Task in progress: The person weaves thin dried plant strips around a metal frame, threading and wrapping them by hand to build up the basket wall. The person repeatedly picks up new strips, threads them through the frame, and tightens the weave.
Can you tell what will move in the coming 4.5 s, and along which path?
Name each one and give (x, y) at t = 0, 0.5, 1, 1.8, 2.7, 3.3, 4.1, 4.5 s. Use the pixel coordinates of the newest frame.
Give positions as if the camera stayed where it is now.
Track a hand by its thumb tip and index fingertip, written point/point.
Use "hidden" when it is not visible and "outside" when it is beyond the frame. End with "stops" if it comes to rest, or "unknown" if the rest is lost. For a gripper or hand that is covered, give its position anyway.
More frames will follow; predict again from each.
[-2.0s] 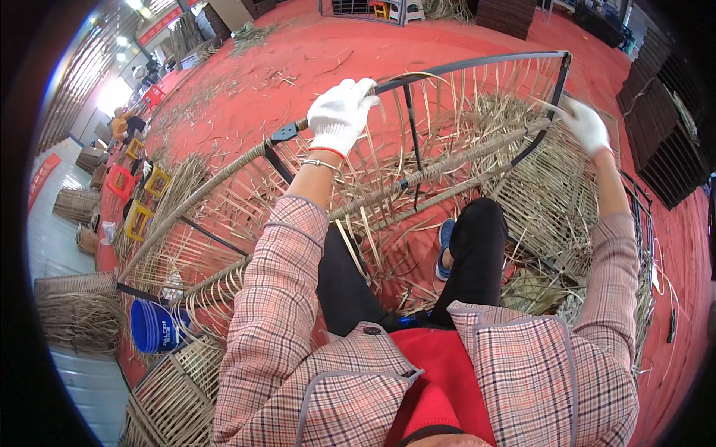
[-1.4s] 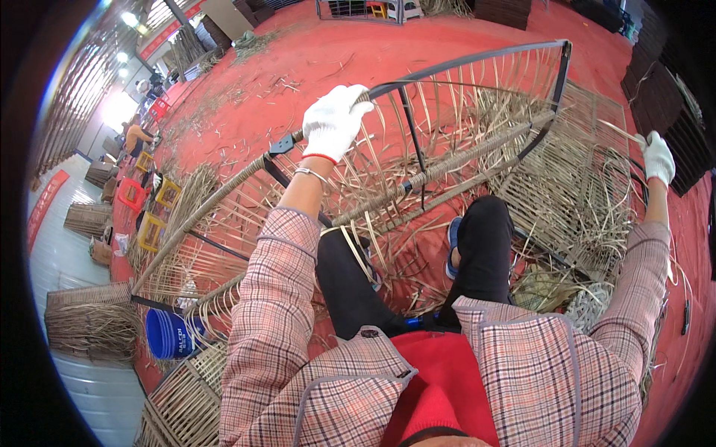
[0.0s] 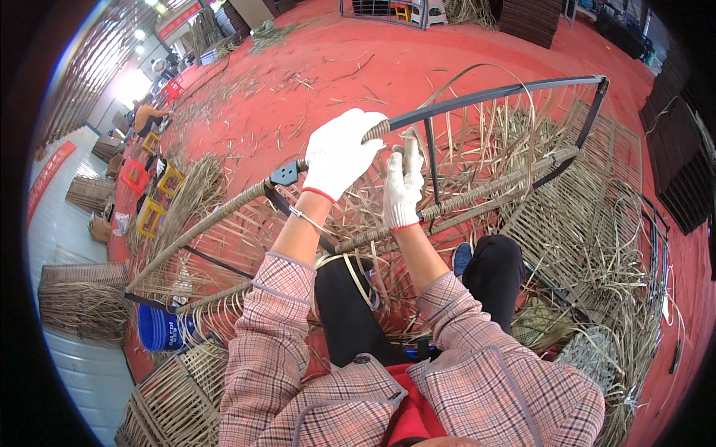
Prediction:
metal basket frame with woven strips: (336, 207) (337, 208) (344, 223) (355, 214) (364, 215) (374, 203) (349, 190) (348, 192)
long tan plant strip: (492, 67) (426, 96) (429, 148) (444, 225) (458, 204) (431, 145) (440, 95) (407, 182)
left hand: (379, 144)/(380, 122) (378, 145)/(368, 127) (393, 200)/(385, 180) (417, 253)/(388, 241) (403, 230)/(381, 224) (405, 163)/(374, 157) (408, 191)/(409, 185) (408, 195)/(405, 194)
right hand: (395, 150)/(406, 131) (401, 164)/(399, 172) (420, 212)/(417, 222) (418, 250)/(418, 245) (392, 246)/(396, 238) (403, 218)/(406, 227) (408, 201)/(414, 200) (426, 227)/(425, 218)

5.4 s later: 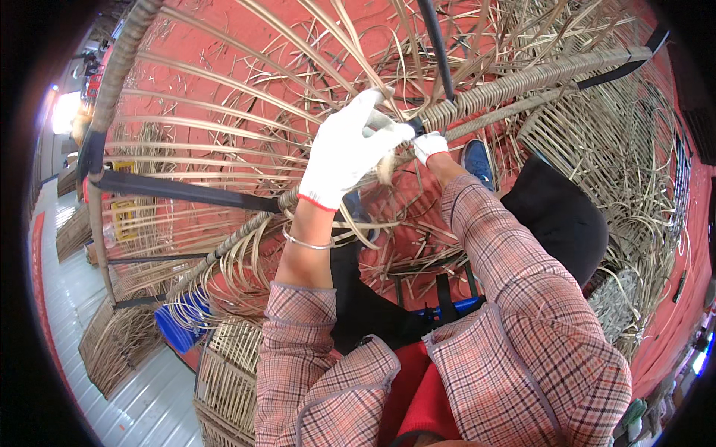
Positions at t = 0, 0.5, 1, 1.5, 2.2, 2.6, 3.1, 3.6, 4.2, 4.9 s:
metal basket frame with woven strips: (268, 151) (270, 153) (275, 148) (279, 146) (276, 146) (270, 142) (275, 148) (276, 155) (292, 153) (295, 145)
long tan plant strip: (387, 151) (400, 186) (401, 184) (418, 155) (383, 96) (390, 121) (376, 100) (413, 150) (364, 114) (335, 183)
left hand: (410, 132)/(389, 98) (409, 147)/(391, 116) (416, 145)/(396, 114) (403, 122)/(390, 102) (386, 130)/(387, 109) (390, 124)/(382, 97) (398, 120)/(376, 100) (410, 146)/(396, 122) (402, 144)/(392, 125) (407, 154)/(390, 127)
right hand: (414, 144)/(417, 144) (414, 140)/(417, 138) (420, 156)/(424, 153) (457, 169)/(459, 163) (395, 107)/(390, 100) (396, 124)/(388, 117) (394, 109)/(384, 94) (421, 143)/(417, 150) (424, 159)/(426, 162) (412, 167)/(414, 170)

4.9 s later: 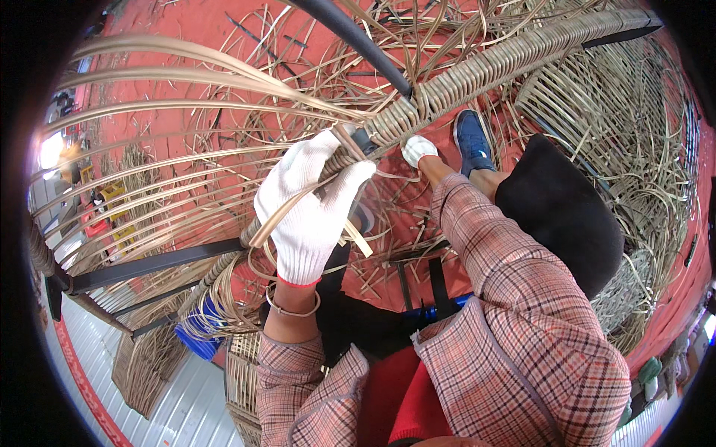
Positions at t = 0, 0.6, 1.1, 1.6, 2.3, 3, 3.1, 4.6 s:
metal basket frame with woven strips: (235, 190) (233, 192) (227, 195) (229, 184) (235, 179) (238, 172) (236, 172) (232, 189)
long tan plant strip: (313, 184) (313, 189) (376, 102) (383, 152) (329, 110) (334, 121) (333, 117) (323, 123)
left hand: (370, 167)/(343, 137) (372, 170)/(346, 138) (358, 158)/(341, 126) (362, 156)/(353, 111) (370, 151)/(333, 125) (357, 141)/(344, 116) (356, 141)/(344, 116) (359, 156)/(342, 132)
right hand: (401, 144)/(405, 147) (405, 137)/(406, 139) (411, 153)/(413, 158) (388, 172)/(394, 195) (281, 94)/(292, 111) (386, 166)/(380, 156) (385, 165)/(381, 145) (331, 151)/(337, 191)

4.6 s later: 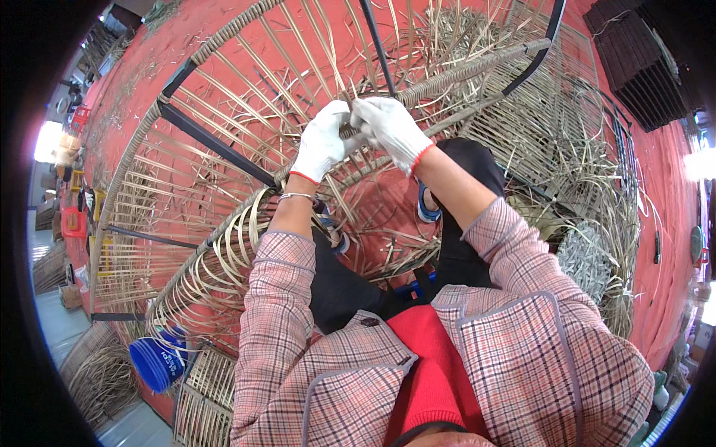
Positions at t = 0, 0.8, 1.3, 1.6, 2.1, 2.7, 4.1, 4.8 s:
metal basket frame with woven strips: (285, 129) (270, 129) (278, 124) (283, 123) (284, 131) (272, 138) (277, 137) (284, 134)
long tan plant strip: (349, 101) (322, 94) (311, 94) (310, 96) (309, 99) (322, 94) (345, 111) (350, 119)
pneumatic staple gun: (473, 247) (473, 247) (473, 247) (473, 247) (476, 250) (465, 190) (448, 176) (582, 264)
left hand: (359, 133)/(352, 118) (339, 101)/(330, 106) (323, 97)/(324, 97) (320, 95)/(319, 98) (323, 104)/(321, 102) (341, 101)/(338, 98) (337, 99)/(340, 101) (372, 134)/(358, 121)
right hand: (357, 102)/(355, 123) (560, 299)/(572, 293) (557, 280)/(564, 275) (567, 284)/(572, 279) (464, 263)/(477, 240) (460, 217)/(463, 188) (448, 198)/(454, 170) (571, 267)/(579, 270)

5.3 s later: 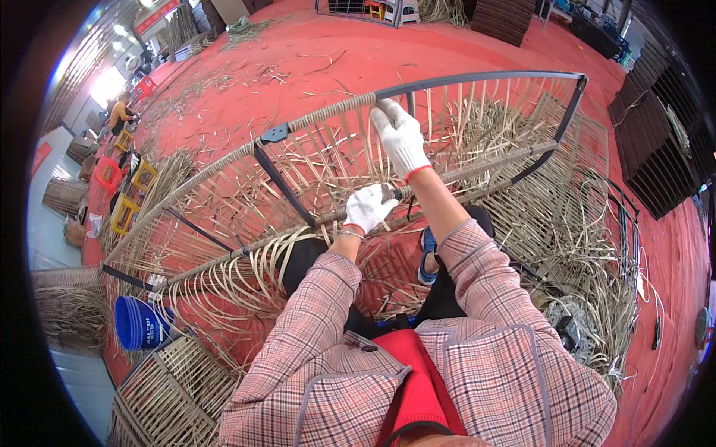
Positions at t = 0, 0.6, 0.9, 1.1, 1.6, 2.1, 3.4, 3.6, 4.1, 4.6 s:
long tan plant strip: (373, 134) (380, 110) (382, 101) (378, 85) (376, 80) (377, 98) (448, 65) (391, 128) (431, 72) (425, 71)
left hand: (397, 201)/(390, 187) (394, 200)/(389, 190) (390, 170)/(383, 154) (384, 113)/(368, 93) (379, 99)/(364, 93) (381, 101)/(371, 89) (375, 89)/(371, 102) (380, 100)/(378, 90) (375, 103)/(372, 92) (375, 105)/(373, 88)
right hand: (378, 113)/(380, 102) (377, 79)/(384, 80) (372, 77)/(380, 81) (372, 69)/(380, 71) (374, 65)/(382, 68) (370, 79)/(385, 79) (381, 120)/(383, 115) (391, 145)/(393, 140) (427, 102)/(413, 118) (390, 113)/(378, 118)

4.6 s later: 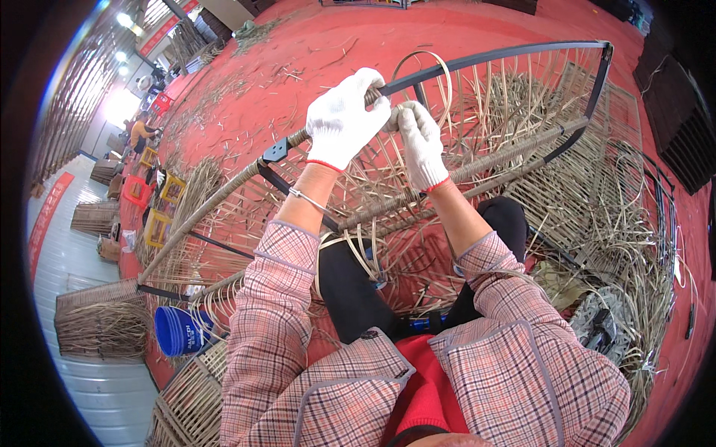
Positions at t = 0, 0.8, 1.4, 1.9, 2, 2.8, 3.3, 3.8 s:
long tan plant strip: (431, 56) (438, 55) (425, 72) (420, 83) (436, 82) (469, 90) (471, 62) (454, 52)
right hand: (399, 108)/(387, 115) (387, 121)/(387, 123) (421, 128)/(414, 142) (345, 31)/(346, 43) (347, 37)/(349, 50) (567, 154)/(564, 164) (517, 154)/(511, 149) (435, 163)/(438, 140)

